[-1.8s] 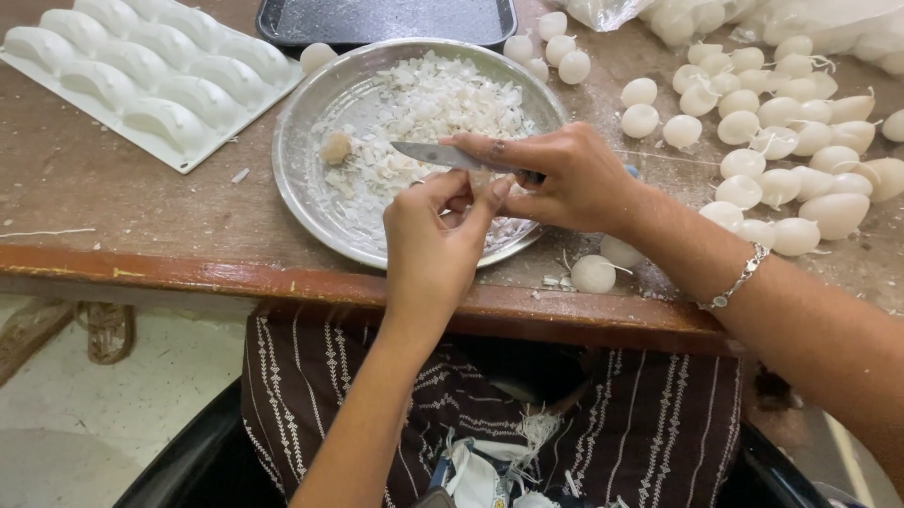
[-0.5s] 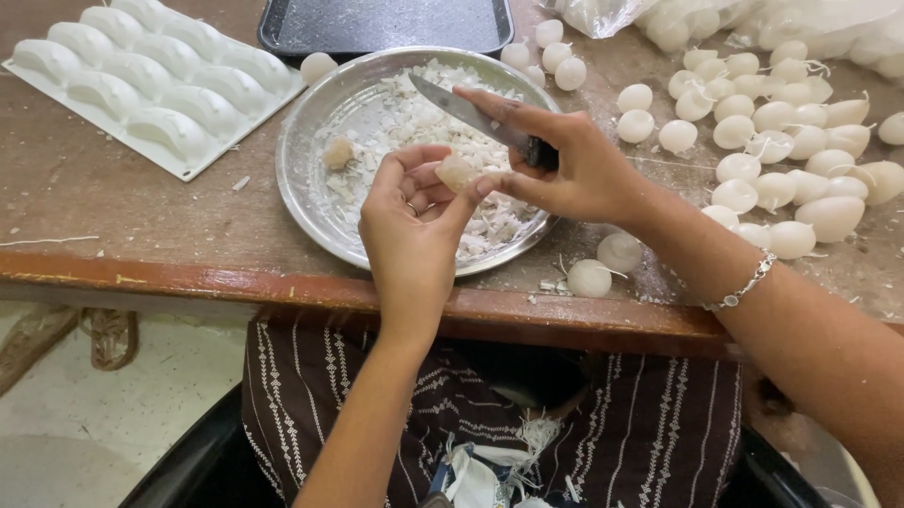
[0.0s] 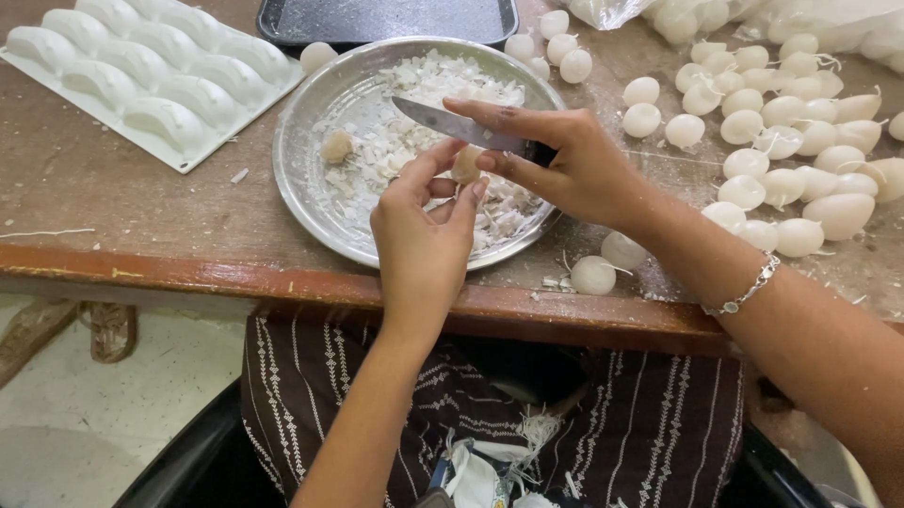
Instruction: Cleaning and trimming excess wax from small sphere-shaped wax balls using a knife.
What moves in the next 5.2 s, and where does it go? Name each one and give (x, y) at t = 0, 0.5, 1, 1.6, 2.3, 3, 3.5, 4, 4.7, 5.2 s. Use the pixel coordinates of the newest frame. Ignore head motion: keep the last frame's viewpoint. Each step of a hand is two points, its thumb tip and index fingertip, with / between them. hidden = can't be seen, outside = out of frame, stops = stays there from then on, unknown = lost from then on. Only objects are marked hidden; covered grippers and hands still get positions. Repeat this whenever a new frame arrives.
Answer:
small knife with black and blue handle: (506, 141) (504, 146) (499, 151) (501, 162) (502, 142) (489, 154) (493, 162) (494, 176) (490, 163) (485, 151)
small off-white wax ball: (469, 165) (477, 164) (479, 169) (482, 177) (485, 166) (483, 174) (483, 184) (485, 192) (477, 178) (469, 175)
left hand: (480, 184)/(460, 135) (499, 181)/(472, 149) (488, 183)/(472, 145) (501, 180)/(500, 160) (494, 184)/(472, 145) (491, 188)/(489, 161) (495, 186)/(488, 177) (497, 186)/(490, 185) (497, 187)/(479, 171) (474, 166)/(474, 156)
right hand: (478, 168)/(454, 102) (494, 211)/(459, 102) (481, 209)/(454, 113) (487, 213)/(453, 138) (486, 213)/(450, 126) (483, 197)/(438, 131) (476, 207)/(441, 157) (488, 194)/(446, 168) (479, 203)/(438, 135) (467, 204)/(431, 130)

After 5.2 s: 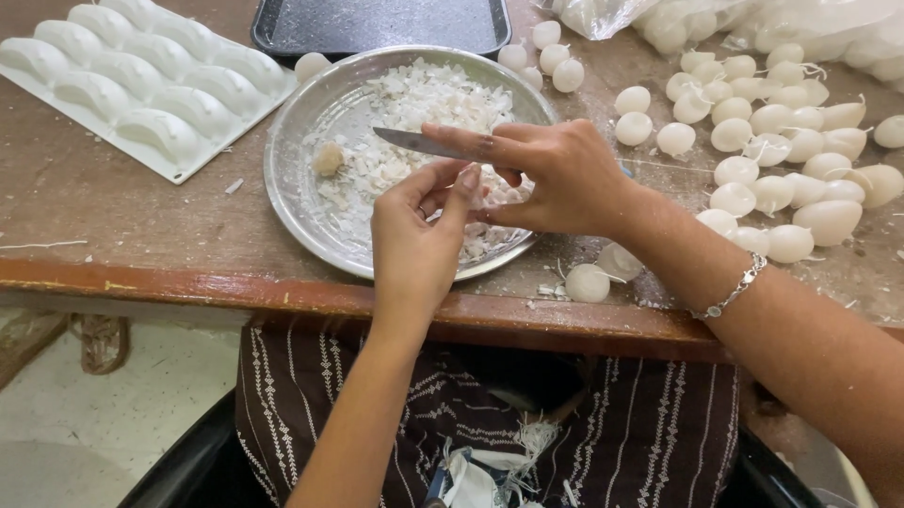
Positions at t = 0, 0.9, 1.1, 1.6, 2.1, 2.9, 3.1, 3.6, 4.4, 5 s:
small knife with black and blue handle: (484, 155) (487, 169) (492, 170) (493, 180) (489, 179) (487, 165) (485, 158) (491, 162) (500, 166) (494, 170)
small off-white wax ball: (469, 179) (474, 186) (475, 189) (478, 196) (479, 191) (467, 174) (462, 172) (470, 182) (477, 186) (479, 191)
left hand: (474, 171)/(474, 160) (490, 187)/(490, 189) (494, 191)/(493, 197) (497, 191)/(495, 187) (495, 182)/(480, 150) (484, 188)/(480, 165) (476, 171)/(474, 151) (496, 192)/(493, 184) (499, 194)/(502, 189) (496, 190)/(500, 188)
right hand: (467, 208)/(431, 135) (471, 214)/(434, 158) (479, 223)/(437, 164) (479, 207)/(448, 179) (484, 196)/(445, 164) (476, 197)/(439, 134) (467, 199)/(435, 121) (476, 205)/(435, 151) (480, 222)/(448, 160) (477, 219)/(444, 165)

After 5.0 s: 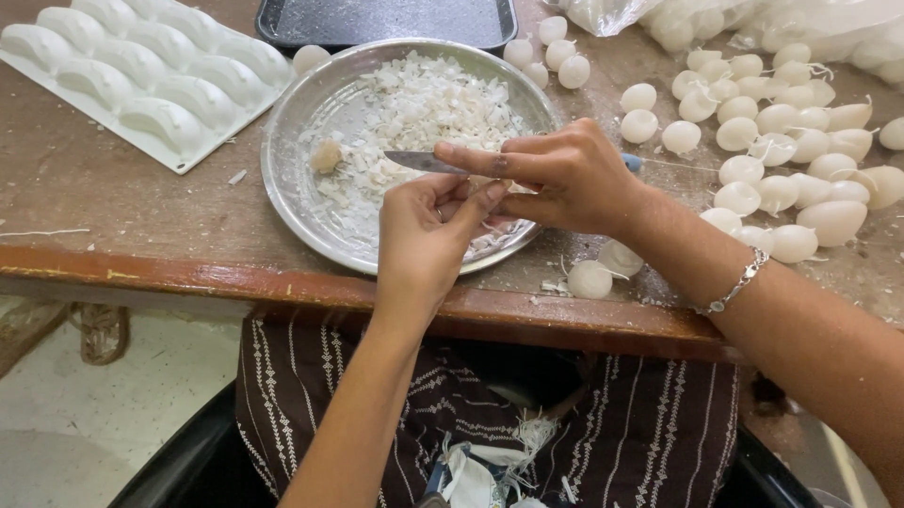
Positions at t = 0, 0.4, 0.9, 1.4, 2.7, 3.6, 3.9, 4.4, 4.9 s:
small knife with black and blue handle: (499, 165) (498, 172) (496, 174) (498, 146) (494, 154) (502, 154) (497, 158) (497, 166) (499, 172)
small off-white wax ball: (483, 186) (484, 190) (476, 183) (457, 162) (469, 166) (470, 164) (470, 170) (471, 179) (479, 182)
left hand: (501, 186)/(504, 184) (505, 190)/(501, 181) (495, 180)/(479, 166) (466, 163)/(460, 142) (486, 172)/(476, 148) (492, 177)/(464, 145) (488, 180)/(477, 156) (488, 176)/(490, 171) (491, 177)/(486, 184)
right hand: (480, 215)/(448, 160) (482, 208)/(452, 172) (480, 197)/(452, 158) (473, 204)/(450, 125) (471, 195)/(445, 138) (479, 192)/(458, 126) (474, 195)/(447, 135) (479, 194)/(448, 157) (483, 198)/(452, 153)

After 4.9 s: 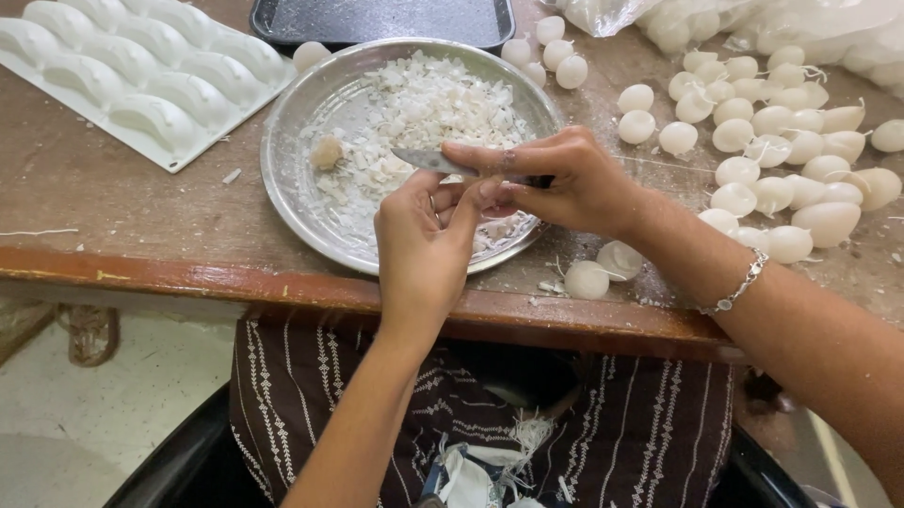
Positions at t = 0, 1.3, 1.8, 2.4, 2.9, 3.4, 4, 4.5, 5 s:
small knife with black and blue handle: (501, 174) (498, 156) (497, 163) (500, 179) (502, 182) (502, 184) (504, 142) (499, 159) (498, 162)
small off-white wax ball: (482, 183) (476, 177) (477, 183) (484, 192) (488, 192) (485, 194) (465, 165) (482, 179) (481, 180)
left hand: (494, 179)/(489, 185) (499, 180)/(493, 170) (506, 186)/(492, 194) (511, 193)/(501, 185) (509, 187)/(497, 176) (516, 189)/(483, 177) (496, 177)/(464, 145) (504, 189)/(497, 183) (503, 184)/(496, 187)
right hand: (485, 200)/(454, 154) (478, 196)/(451, 143) (478, 201)/(449, 151) (488, 211)/(456, 172) (491, 207)/(459, 166) (489, 206)/(458, 169) (481, 187)/(464, 103) (477, 208)/(450, 151) (478, 202)/(457, 155)

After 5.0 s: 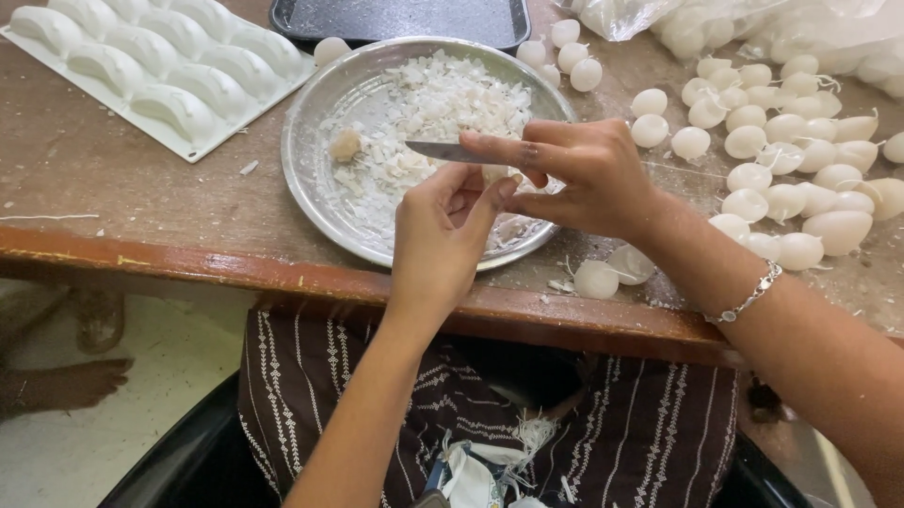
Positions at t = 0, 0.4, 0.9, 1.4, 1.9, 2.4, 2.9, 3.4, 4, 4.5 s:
small knife with black and blue handle: (511, 159) (514, 157) (516, 166) (520, 175) stops
small off-white wax ball: (494, 176) (497, 177) (501, 183) (506, 190) stops
left hand: (517, 181)/(509, 184) (519, 192)/(513, 185) (521, 190)/(517, 196) (527, 190)/(520, 201) (526, 185)/(511, 189) (527, 192)/(515, 199) (519, 192)/(493, 156) (521, 190)/(505, 176) (527, 194)/(517, 175) (525, 184)/(512, 179)
right hand: (490, 199)/(470, 151) (498, 213)/(469, 146) (502, 212)/(478, 149) (506, 209)/(478, 158) (505, 208)/(479, 163) (510, 222)/(469, 168) (499, 206)/(472, 108) (500, 218)/(458, 156) (506, 204)/(472, 163) (506, 200)/(479, 158)

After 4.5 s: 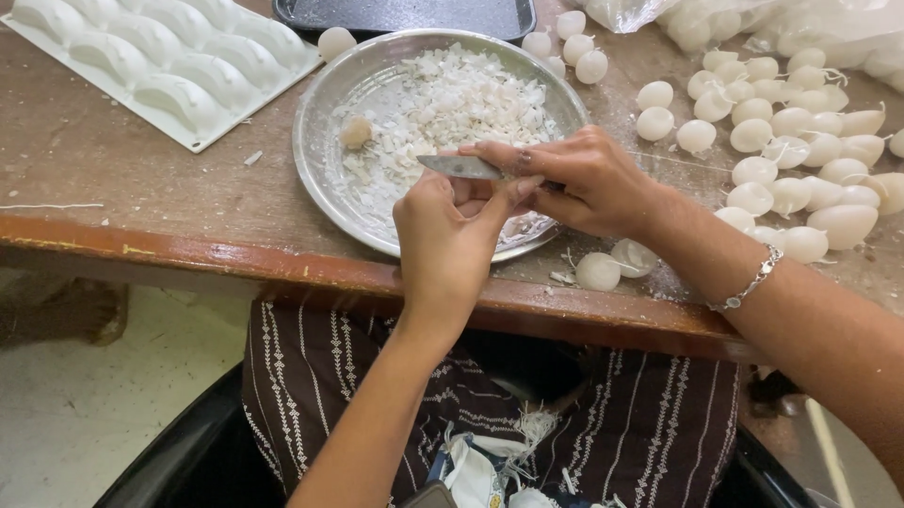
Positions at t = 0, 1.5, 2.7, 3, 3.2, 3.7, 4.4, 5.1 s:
small knife with black and blue handle: (520, 175) (521, 157) (513, 160) (515, 167) (515, 171) (515, 181) (515, 159) (515, 167)
small off-white wax ball: (508, 188) (505, 168) (499, 178) (499, 185) (497, 188) (502, 195) (491, 174) (502, 185)
left hand: (527, 180)/(513, 175) (503, 167)/(481, 144) (522, 190)/(503, 180) (531, 195)/(507, 195) (525, 195)/(500, 198) (532, 191)/(516, 193) (516, 180)/(495, 175) (530, 202)/(512, 195)
right hand: (507, 196)/(481, 154) (509, 185)/(480, 128) (496, 222)/(465, 142) (494, 227)/(460, 153) (493, 218)/(463, 156) (504, 219)/(469, 168) (499, 198)/(468, 125) (503, 210)/(468, 146)

